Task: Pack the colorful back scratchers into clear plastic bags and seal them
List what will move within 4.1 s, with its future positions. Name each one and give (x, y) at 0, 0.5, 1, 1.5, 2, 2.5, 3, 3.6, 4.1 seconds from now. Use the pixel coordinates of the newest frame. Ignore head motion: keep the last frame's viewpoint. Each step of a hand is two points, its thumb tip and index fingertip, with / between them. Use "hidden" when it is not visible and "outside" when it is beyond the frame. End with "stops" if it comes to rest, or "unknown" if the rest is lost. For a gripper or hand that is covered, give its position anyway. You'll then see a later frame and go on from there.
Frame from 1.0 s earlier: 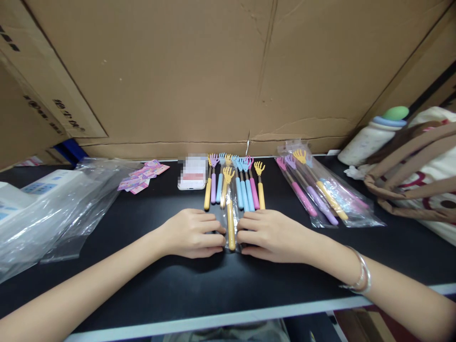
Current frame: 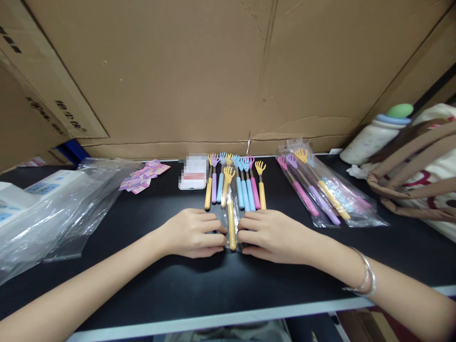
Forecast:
left hand: (223, 245)/(222, 242) (223, 244)/(222, 242) (222, 242)/(221, 241) (223, 242)/(219, 240) (222, 241)/(215, 241) (221, 242)/(214, 242) (220, 239)/(212, 240) (217, 240)/(205, 244) (219, 238)/(216, 238)

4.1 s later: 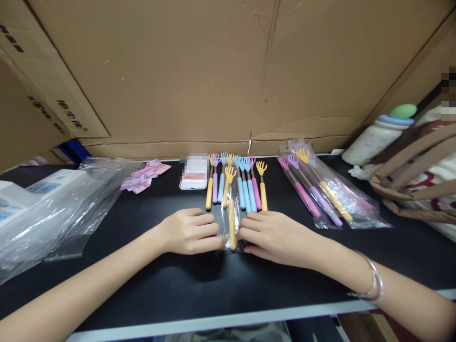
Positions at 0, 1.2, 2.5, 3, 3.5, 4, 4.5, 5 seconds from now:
left hand: (220, 239)/(217, 239) (216, 236)/(214, 241) (219, 237)/(213, 240) (220, 237)/(215, 239) (220, 237)/(214, 239) (220, 235)/(214, 239) (219, 234)/(213, 238) (219, 220)/(218, 218)

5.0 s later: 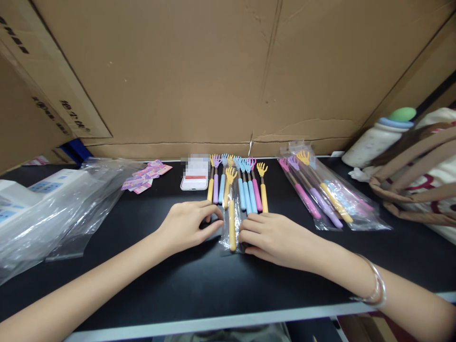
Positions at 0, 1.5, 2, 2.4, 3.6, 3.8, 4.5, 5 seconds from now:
left hand: (219, 221)/(219, 219) (226, 242)/(221, 244) (222, 228)/(214, 233) (219, 220)/(213, 229) (225, 237)/(229, 237) (225, 236)/(230, 235) (228, 237)/(229, 238) (231, 244)/(226, 247)
right hand: (246, 247)/(240, 243) (245, 248)/(243, 242) (242, 235)/(241, 227) (238, 232)/(234, 237) (236, 233)/(236, 215) (236, 232)/(236, 217) (234, 235)/(236, 219) (239, 240)/(239, 243)

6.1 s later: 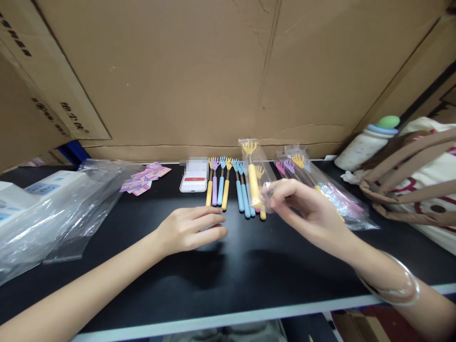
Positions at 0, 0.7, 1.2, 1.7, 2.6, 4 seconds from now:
yellow back scratcher in clear bag: (253, 175) (314, 187) (308, 188) stops
empty clear plastic bag: hidden hidden hidden hidden (86, 207) (164, 235)
left hand: (221, 229)/(221, 231) (220, 228)/(217, 234) (221, 229)/(217, 235) (190, 191)/(191, 196) (102, 172)/(97, 172) (223, 228)/(225, 223)
right hand: (275, 204)/(274, 208) (338, 200)/(336, 202) (339, 213)/(334, 209) (275, 241)/(272, 247) (237, 251)/(237, 258) (236, 224)/(235, 226)

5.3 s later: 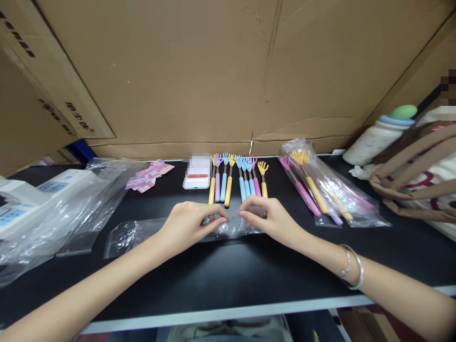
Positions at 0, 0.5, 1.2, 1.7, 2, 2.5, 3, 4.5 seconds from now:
empty clear plastic bag: (182, 231) (216, 201) (244, 186) (242, 164) (238, 159) (230, 199) (227, 207) (229, 210)
left hand: (225, 220)/(224, 221) (209, 200)/(209, 201) (206, 211)/(215, 205) (198, 183)/(198, 180) (181, 171)/(181, 168) (209, 205)/(214, 206) (216, 214)/(221, 211) (224, 233)/(239, 227)
right hand: (238, 214)/(241, 217) (266, 175)/(268, 178) (290, 152)/(292, 153) (291, 152)/(294, 151) (291, 155)/(300, 149) (268, 176)/(271, 176) (250, 205)/(237, 197) (247, 214)/(234, 200)

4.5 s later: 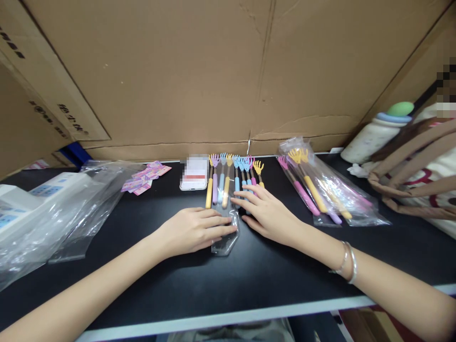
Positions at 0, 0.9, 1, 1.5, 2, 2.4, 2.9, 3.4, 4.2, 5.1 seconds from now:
yellow back scratcher: (260, 179) (260, 179) (260, 179) (260, 179) (264, 188) (268, 187) (270, 185) (270, 173) (259, 161) (259, 186)
right hand: (245, 214)/(232, 201) (243, 216)/(231, 205) (243, 216)/(230, 205) (250, 203)/(243, 199) (262, 196)/(268, 197) (270, 196)/(270, 194) (271, 192)/(270, 191) (274, 181)/(272, 179) (261, 182)/(255, 172) (254, 182)/(256, 188)

